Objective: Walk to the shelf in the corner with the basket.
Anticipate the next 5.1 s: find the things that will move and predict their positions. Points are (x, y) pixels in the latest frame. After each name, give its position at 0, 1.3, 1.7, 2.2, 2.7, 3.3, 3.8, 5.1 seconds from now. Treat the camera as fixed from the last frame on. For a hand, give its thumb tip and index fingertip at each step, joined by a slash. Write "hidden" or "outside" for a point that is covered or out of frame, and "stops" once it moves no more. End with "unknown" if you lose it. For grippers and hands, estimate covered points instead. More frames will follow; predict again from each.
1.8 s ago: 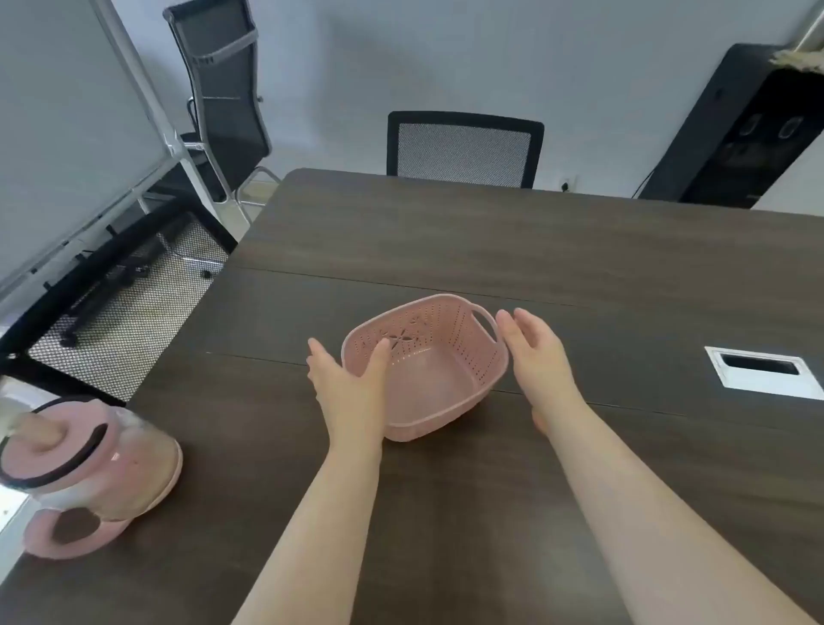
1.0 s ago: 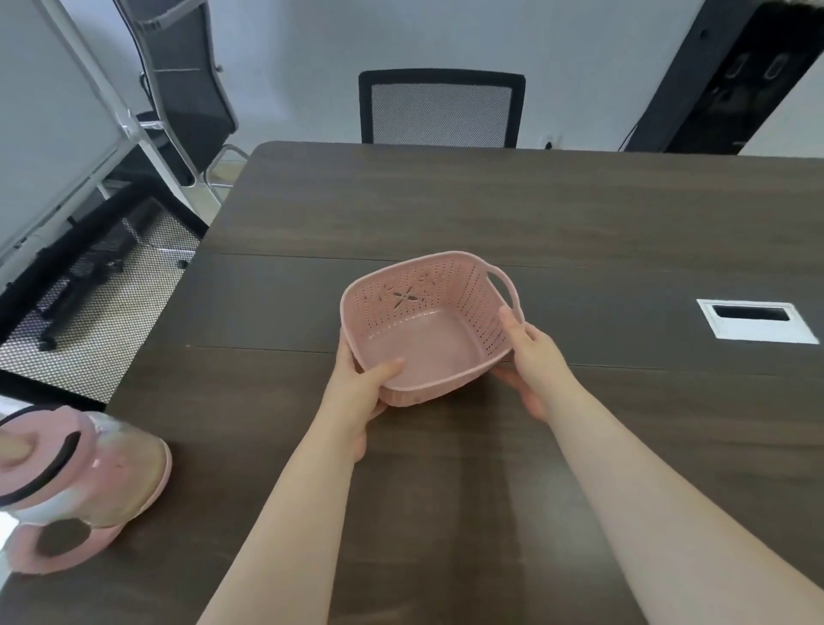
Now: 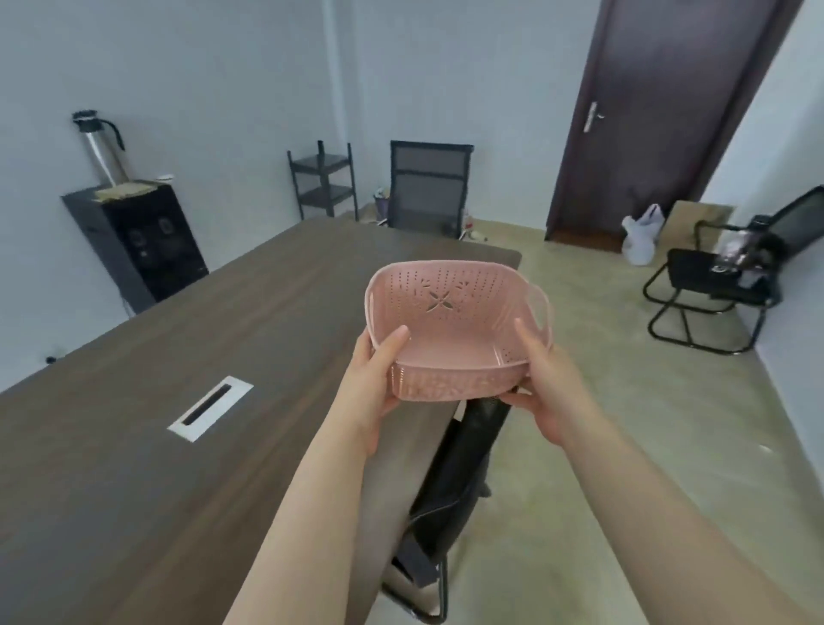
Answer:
pink plastic basket: (455, 330) (665, 229) (652, 205) (660, 176) (631, 160) (586, 136) (560, 122) (469, 113)
left hand: (408, 328)/(398, 314) (631, 213)/(620, 220) (624, 191)/(612, 200) (638, 167)/(625, 175) (611, 154)/(602, 162) (570, 133)/(561, 140) (547, 121)/(541, 126) (460, 114)/(455, 118)
right hand: (513, 318)/(509, 318) (709, 223)/(701, 235) (687, 198)/(683, 210) (691, 168)/(685, 178) (654, 151)/(649, 161) (603, 129)/(599, 138) (572, 115)/(568, 123) (475, 110)/(472, 117)

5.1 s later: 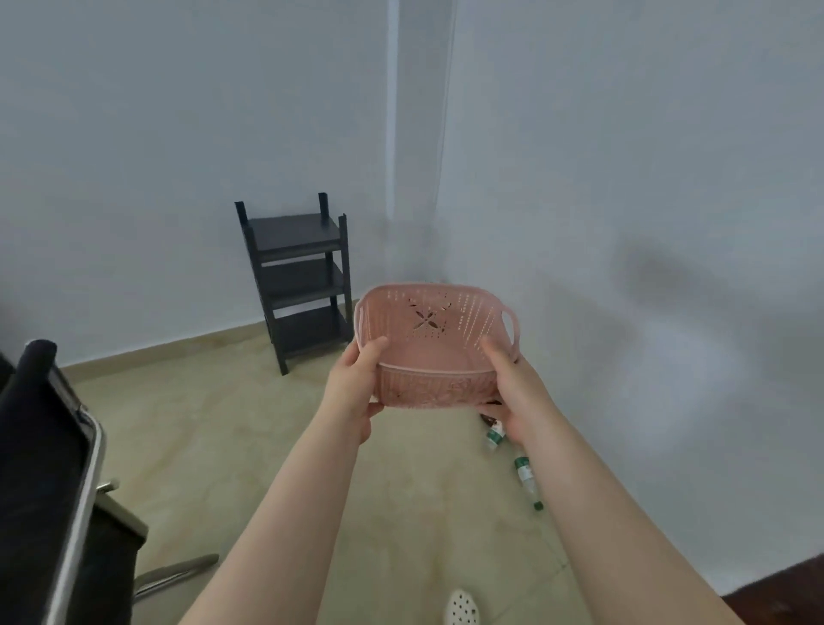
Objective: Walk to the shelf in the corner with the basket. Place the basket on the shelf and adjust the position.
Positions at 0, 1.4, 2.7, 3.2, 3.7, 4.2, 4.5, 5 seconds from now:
pink plastic basket: (435, 345) (347, 186) (292, 199) (287, 208) (287, 208) (287, 207) stops
left hand: (383, 338)/(377, 332) (320, 185)/(315, 187) (281, 202)/(273, 206) (280, 212)/(271, 213) (283, 210)/(271, 215) (285, 214)/(271, 217) (277, 209)/(270, 214) (272, 204)/(271, 210)
right hand: (482, 336)/(480, 341) (367, 177)/(369, 188) (307, 190)/(308, 195) (303, 201)/(306, 207) stops

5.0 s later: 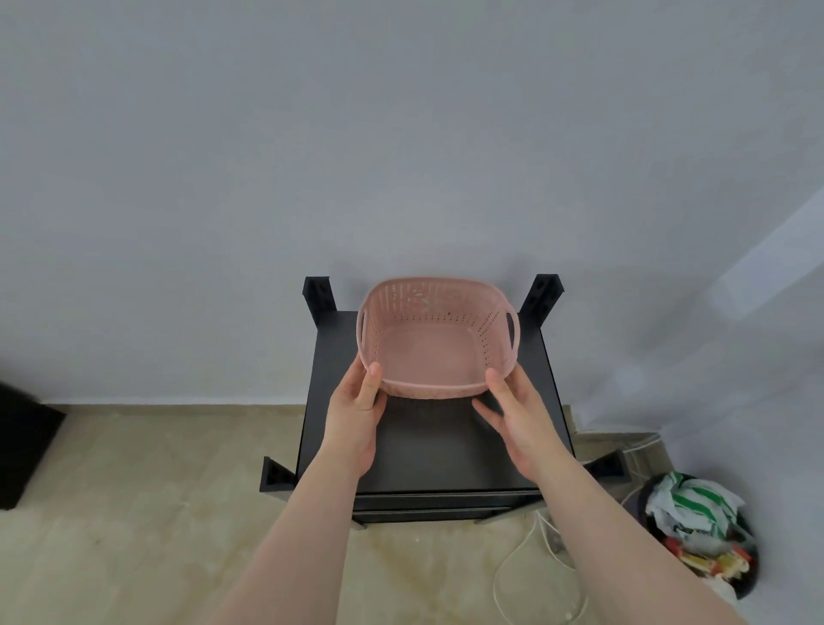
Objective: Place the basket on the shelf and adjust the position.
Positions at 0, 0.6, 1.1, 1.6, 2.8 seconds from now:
left hand: (384, 365)/(382, 345) (382, 365)/(380, 345) (379, 364)/(379, 347) (375, 360)/(375, 345) (371, 360)/(359, 339)

